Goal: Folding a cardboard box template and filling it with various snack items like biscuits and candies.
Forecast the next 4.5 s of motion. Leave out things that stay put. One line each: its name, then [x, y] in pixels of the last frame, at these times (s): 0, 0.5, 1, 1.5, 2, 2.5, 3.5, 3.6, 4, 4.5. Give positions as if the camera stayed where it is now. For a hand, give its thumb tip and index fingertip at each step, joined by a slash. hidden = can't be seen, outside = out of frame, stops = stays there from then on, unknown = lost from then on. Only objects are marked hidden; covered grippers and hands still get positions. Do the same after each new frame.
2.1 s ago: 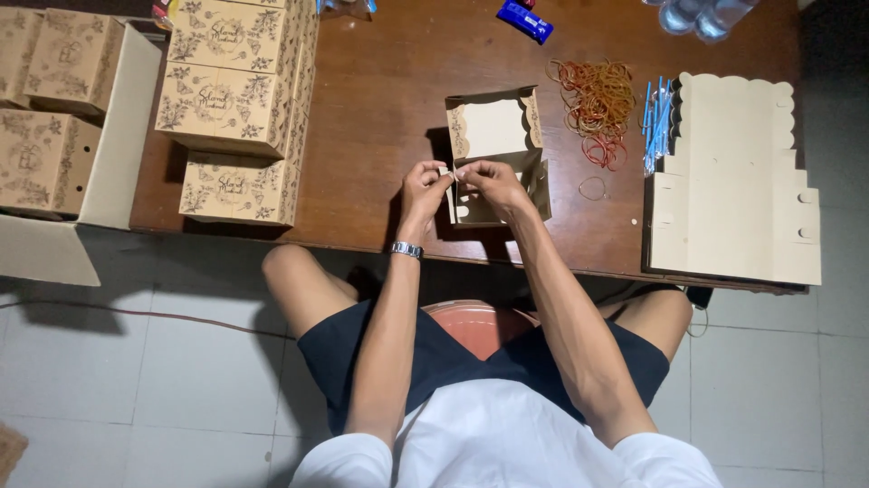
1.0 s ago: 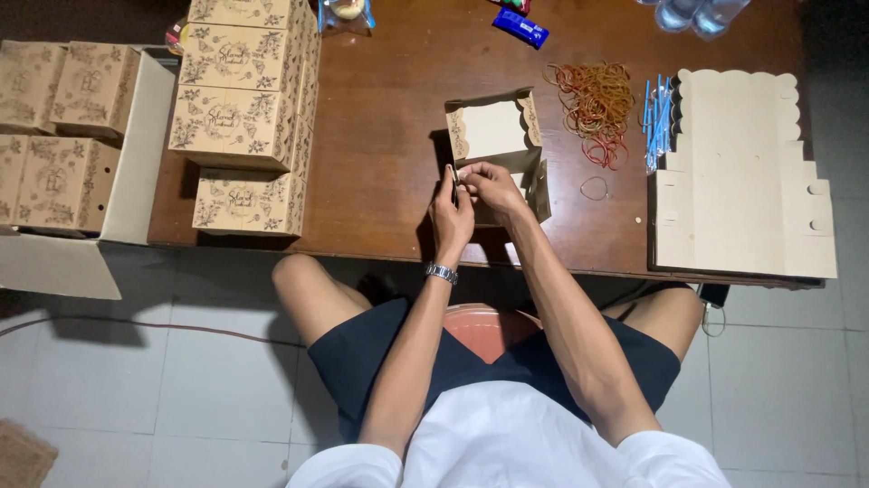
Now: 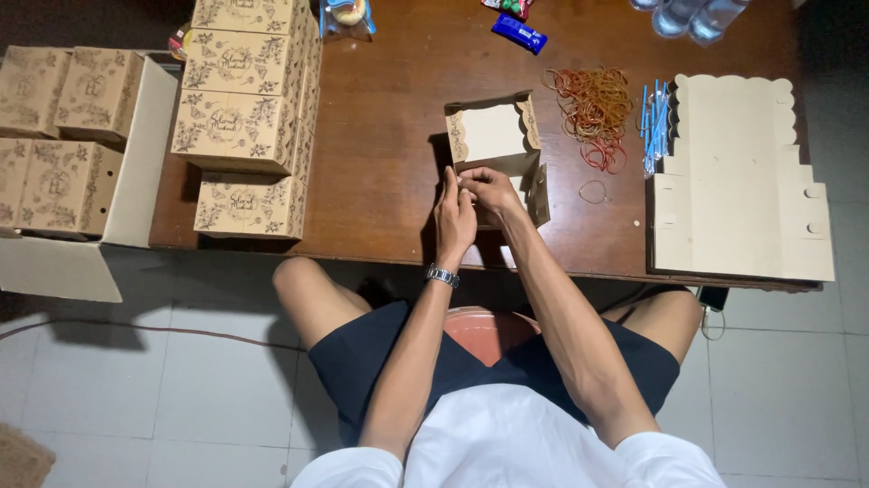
left hand: [464, 194]/[449, 167] [463, 180]/[448, 155] [533, 159]/[534, 162] [526, 175]/[529, 171] [529, 175]/[529, 169] [536, 175]/[529, 172] [530, 174]/[523, 175] [528, 173]/[521, 176] [515, 171]/[513, 178] [458, 141]/[439, 124]
right hand: [457, 182]/[459, 175] [490, 167]/[486, 163] [543, 173]/[541, 174] [544, 177]/[541, 180] [537, 177]/[536, 180] [533, 178]/[533, 180] [530, 174]/[531, 173] [529, 172]/[530, 173] [524, 174]/[532, 171] [519, 174]/[538, 170]

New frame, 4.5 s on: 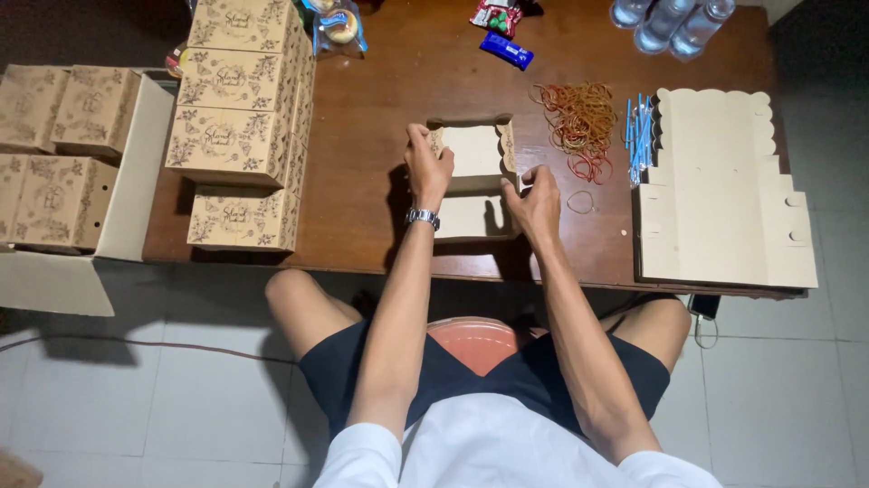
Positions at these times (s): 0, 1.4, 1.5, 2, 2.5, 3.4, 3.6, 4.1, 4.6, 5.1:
folded kraft cardboard box: [474, 180] [480, 192] [477, 192] [495, 196] [495, 197] [496, 195] [498, 195] [497, 192] [499, 192] [488, 190]
left hand: [447, 152]/[428, 136] [432, 151]/[432, 130] [434, 152]/[431, 127] [434, 154]/[436, 145] [439, 155]/[442, 146] [438, 152]/[443, 145] [447, 159]/[449, 149] [446, 149]/[444, 133] [446, 151]/[445, 135] [439, 143]/[437, 128]
right hand: [508, 184]/[526, 180] [519, 147]/[546, 123] [509, 148]/[524, 143] [449, 148]/[448, 145] [452, 148]/[450, 145] [445, 155]/[447, 145] [445, 155]/[450, 146] [456, 149]/[455, 149] [462, 159]/[448, 148] [552, 145]/[558, 128]

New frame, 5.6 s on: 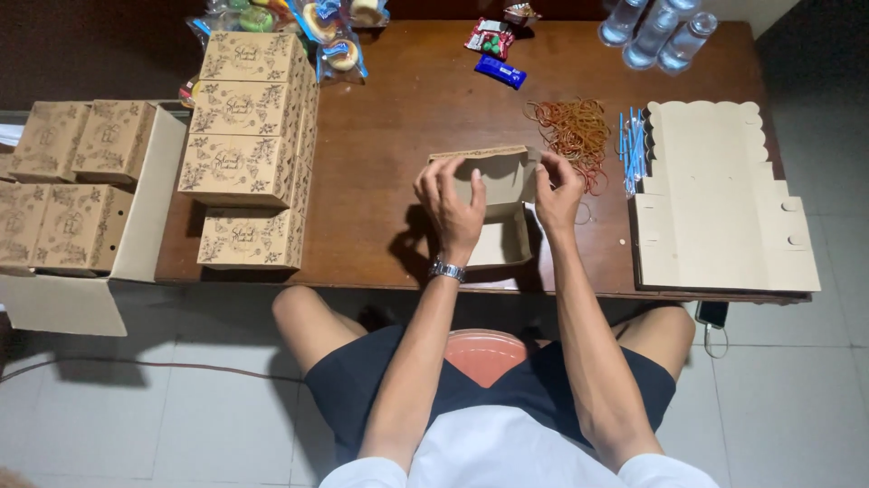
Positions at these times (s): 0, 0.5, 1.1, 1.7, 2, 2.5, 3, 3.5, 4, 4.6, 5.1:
folded kraft cardboard box: [489, 206] [474, 210] [469, 213] [464, 214] [462, 214] [459, 216] [459, 215] [457, 215] [458, 216] [467, 216] [467, 214]
left hand: [474, 173]/[463, 156] [518, 171]/[519, 160] [513, 172]/[517, 164] [508, 169]/[508, 167] [506, 168]/[506, 167] [505, 169]/[503, 166] [507, 172]/[505, 165] [499, 171]/[497, 164] [498, 173]/[500, 166] [423, 174]/[391, 155] [433, 202]/[422, 190]
right hand: [540, 164]/[540, 151] [535, 170]/[531, 163] [518, 165]/[520, 163] [512, 167]/[513, 165] [516, 166]/[512, 160] [513, 168]/[511, 161] [513, 169]/[508, 163] [508, 169]/[512, 161] [499, 169]/[507, 163] [509, 165]/[519, 163] [508, 196]/[516, 179]

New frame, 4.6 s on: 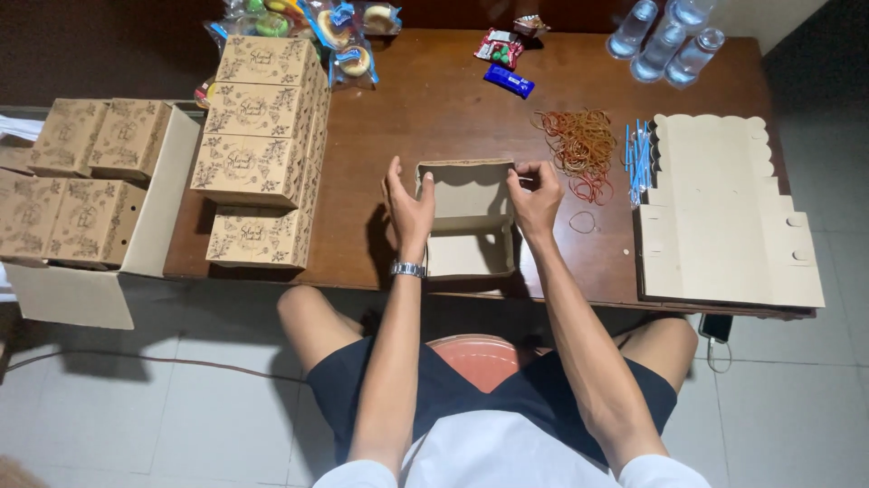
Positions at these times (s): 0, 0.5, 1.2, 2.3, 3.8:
left hand: [427, 178]/[396, 158] [436, 206]/[425, 194] [430, 204]/[417, 189] [425, 209]/[434, 199] [443, 197]/[442, 203]
right hand: [512, 171]/[522, 170] [510, 202]/[519, 186] [524, 204]/[522, 188] [529, 205]/[524, 195] [523, 197]/[525, 198]

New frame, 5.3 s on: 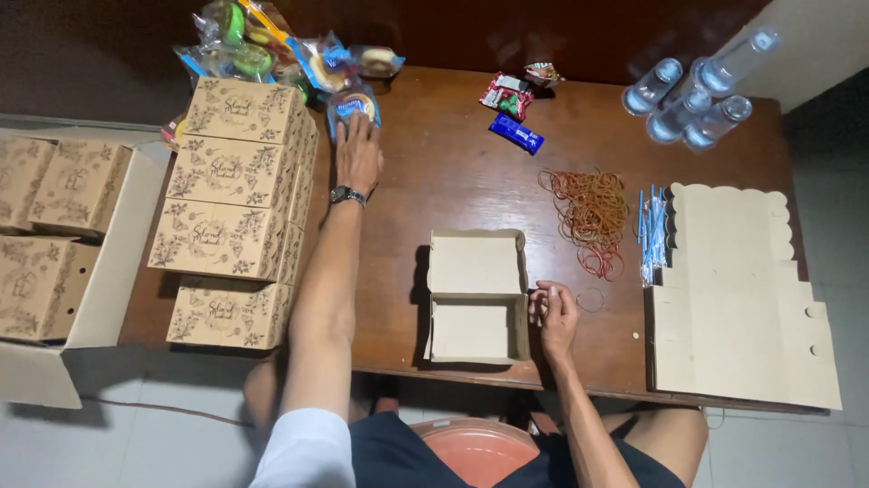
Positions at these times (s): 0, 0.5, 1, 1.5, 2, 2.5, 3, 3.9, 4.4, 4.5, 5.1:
vanilla pastry in clear and blue wrapper: [354, 111] [439, 246] [474, 346] [475, 364] [460, 349] [454, 342] [455, 328] [464, 334] stops
red Pilus snack packet: [508, 96] [508, 96] [508, 96] [508, 96] [508, 96] [508, 96] [508, 96] [508, 96] [508, 96] [504, 98] [507, 132]
left hand: [377, 152]/[376, 128] [416, 230]/[389, 182] [470, 320]/[462, 281] [460, 347]/[446, 304] [437, 342]/[429, 309] [434, 344]/[429, 306] [432, 345]/[427, 306] [409, 299]/[406, 275] [473, 161]/[474, 146] [475, 157]/[480, 140] [493, 158]/[498, 90]
right hand: [556, 288]/[540, 283] [542, 278]/[537, 267] [476, 359]/[471, 336] [487, 353]/[503, 312] [480, 351]/[462, 325] [457, 356]/[447, 321] [475, 341]/[456, 311] [481, 293]/[475, 277] [509, 127]/[504, 112] [503, 122]/[500, 108] [510, 133]/[511, 117]

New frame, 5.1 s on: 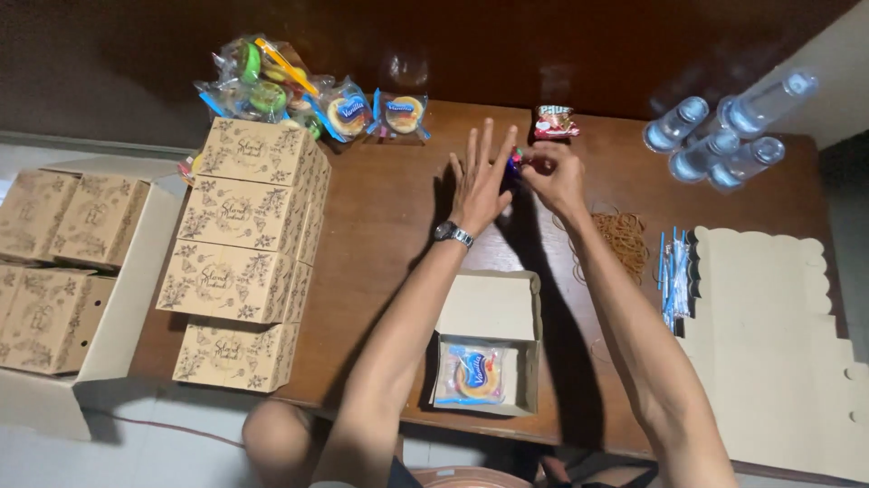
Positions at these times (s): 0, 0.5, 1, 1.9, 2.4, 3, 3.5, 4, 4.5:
red Pilus snack packet: [523, 164] [516, 292] [491, 382] [474, 385] [462, 375] [461, 367] [462, 377] stops
left hand: [507, 193]/[513, 127] [527, 319]/[513, 287] [490, 399]/[491, 390] [456, 386]/[455, 375] [452, 389]/[456, 370] [457, 390]/[458, 364] [552, 351]/[553, 329] [694, 252]/[685, 230] [701, 214]/[685, 183]
right hand: [526, 168]/[527, 152] [540, 298]/[543, 281] [508, 382]/[505, 384] [490, 379]/[496, 381] [469, 369]/[485, 372] [466, 381]/[471, 360] [572, 315]/[574, 302] [678, 213]/[705, 194] [719, 158]/[751, 149]

